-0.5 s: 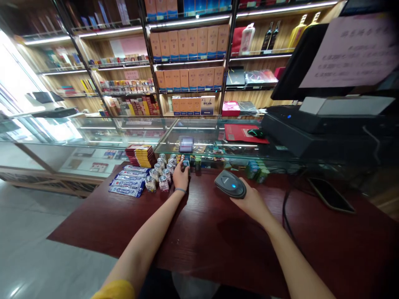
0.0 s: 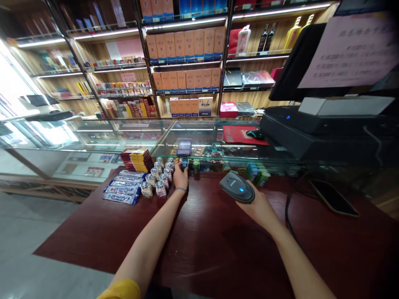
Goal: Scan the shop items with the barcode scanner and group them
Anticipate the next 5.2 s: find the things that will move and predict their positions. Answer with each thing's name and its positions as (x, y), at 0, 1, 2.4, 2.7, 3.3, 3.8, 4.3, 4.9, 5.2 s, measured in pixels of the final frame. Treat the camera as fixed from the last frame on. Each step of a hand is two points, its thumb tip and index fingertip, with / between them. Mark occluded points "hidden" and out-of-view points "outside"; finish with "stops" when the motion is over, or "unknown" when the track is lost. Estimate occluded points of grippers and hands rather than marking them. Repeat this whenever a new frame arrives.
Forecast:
gray barcode scanner: (237, 186) (277, 174) hidden (255, 179) (215, 206) (220, 200) (228, 193) (236, 191) (237, 191)
small blue-green gum pack: hidden hidden (236, 174) (195, 179) (184, 178) (184, 178) (183, 168) stops
left hand: (186, 168)/(182, 163) (194, 169)/(188, 160) (235, 174)/(231, 170) (195, 176)/(194, 172) (181, 173)/(183, 171) (182, 174)/(179, 168) (185, 172)/(182, 165) stops
right hand: (237, 199)/(237, 189) (268, 184)/(277, 179) unknown

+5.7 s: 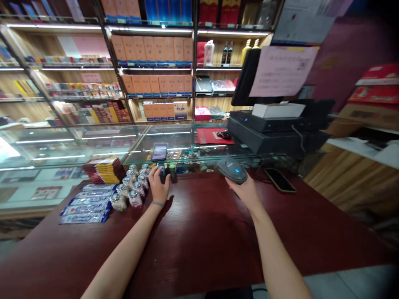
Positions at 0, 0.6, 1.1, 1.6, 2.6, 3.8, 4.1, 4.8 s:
gray barcode scanner: (233, 170) (280, 166) (276, 165) (241, 168) (192, 205) (200, 195) stops
small blue-green gum pack: hidden (223, 166) (223, 168) (177, 176) (161, 185) (160, 177) stops
left hand: (169, 175)/(163, 167) (222, 170)/(221, 159) (224, 170)/(223, 164) (176, 175)/(173, 166) (159, 182)/(158, 176) (162, 179)/(159, 172) stops
right hand: (226, 178)/(229, 171) (268, 172)/(269, 172) (264, 172)/(264, 174) (235, 178)/(236, 179) (199, 213)/(196, 204) (203, 206)/(201, 193) stops

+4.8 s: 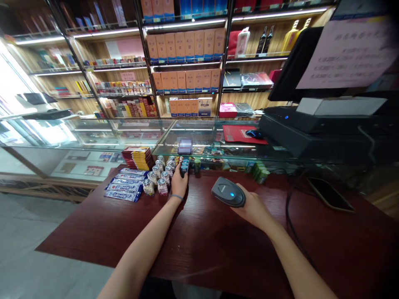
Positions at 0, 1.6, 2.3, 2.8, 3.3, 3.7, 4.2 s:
gray barcode scanner: (228, 192) (315, 175) (223, 197) (224, 198) (230, 191) (232, 191) (234, 191)
small green gum pack: hidden (258, 174) (197, 178) (198, 179) (198, 175) (196, 170) (197, 167)
left hand: (188, 173)/(182, 163) (259, 179)/(255, 171) (196, 176)/(196, 170) (196, 175)/(194, 169) (199, 177)/(197, 170) (198, 173)/(195, 166) (199, 170)/(196, 162)
right hand: (231, 203)/(229, 191) (303, 183)/(303, 185) (231, 207)/(227, 191) (232, 208)/(229, 196) (236, 202)/(235, 191) (236, 201)/(236, 190) (238, 201)/(238, 193)

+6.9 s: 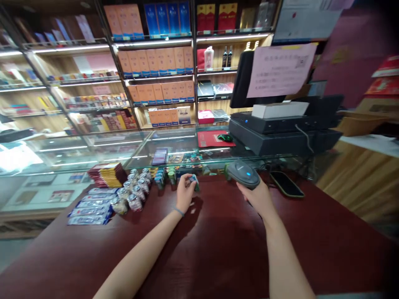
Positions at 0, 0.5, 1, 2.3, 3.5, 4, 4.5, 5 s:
gray barcode scanner: (243, 174) (184, 212) (186, 213) (191, 206) (259, 171) (268, 171) (246, 174) (194, 204)
small blue-green gum pack: (195, 182) (155, 193) (157, 194) (158, 184) stops
small green gum pack: hidden hidden hidden hidden (230, 171) (230, 173) (201, 185) (167, 193)
left hand: (195, 182)/(192, 177) (152, 189)/(152, 182) (154, 191)/(154, 182) (159, 186)/(155, 179) (220, 175)/(216, 164) (232, 177)/(231, 170) (200, 183)/(196, 177) (166, 189)/(166, 182)
right hand: (238, 182)/(240, 175) (192, 221)/(186, 205) (195, 222)/(188, 211) (199, 215)/(194, 204) (254, 180)/(256, 173) (263, 180)/(264, 172) (242, 183)/(244, 173) (202, 213)/(197, 197)

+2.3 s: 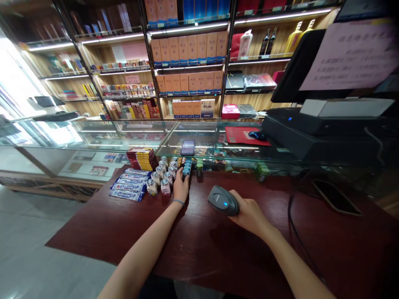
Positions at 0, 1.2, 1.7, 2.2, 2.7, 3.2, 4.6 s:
gray barcode scanner: (223, 200) (311, 176) (324, 179) (293, 177) (227, 199) (226, 204) (237, 193)
small green gum pack: hidden (267, 172) (265, 173) (234, 182) (198, 184) (197, 183) (199, 171)
left hand: (188, 176)/(184, 168) (255, 174)/(251, 162) (265, 178)/(266, 171) (233, 179)/(228, 172) (197, 180)/(195, 172) (195, 179)/(194, 172) (201, 174)/(198, 168)
right hand: (231, 211)/(226, 199) (304, 186)/(305, 178) (317, 188)/(316, 178) (289, 187)/(290, 176) (236, 210)/(231, 193) (233, 214)/(230, 203) (241, 204)/(240, 192)

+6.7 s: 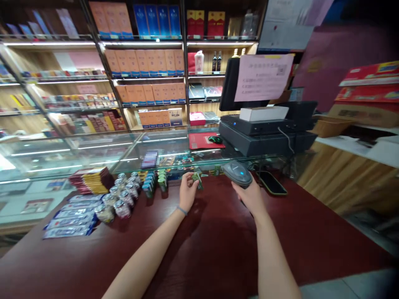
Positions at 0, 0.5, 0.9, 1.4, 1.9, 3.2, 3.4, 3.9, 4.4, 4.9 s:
gray barcode scanner: (238, 173) (188, 200) (180, 214) (185, 205) (187, 203) (194, 195) (208, 184) (247, 174) (253, 174) hidden
small green gum pack: (197, 179) (152, 197) (152, 195) (157, 198) (161, 191) (160, 187) stops
left hand: (198, 181)/(193, 175) (150, 196)/(151, 185) (149, 194)/(150, 185) (157, 198)/(154, 187) (162, 194)/(160, 185) (161, 192)/(156, 181) (169, 189)/(165, 178) (217, 175)/(213, 163) (219, 173)/(219, 166) (213, 172)/(209, 167)
right hand: (234, 182)/(235, 174) (193, 211)/(189, 191) (189, 223)/(185, 215) (190, 214)/(189, 203) (191, 213)/(191, 201) (197, 206)/(196, 195) (209, 196)/(210, 184) (244, 183)/(247, 177) (248, 183)/(253, 179) unknown

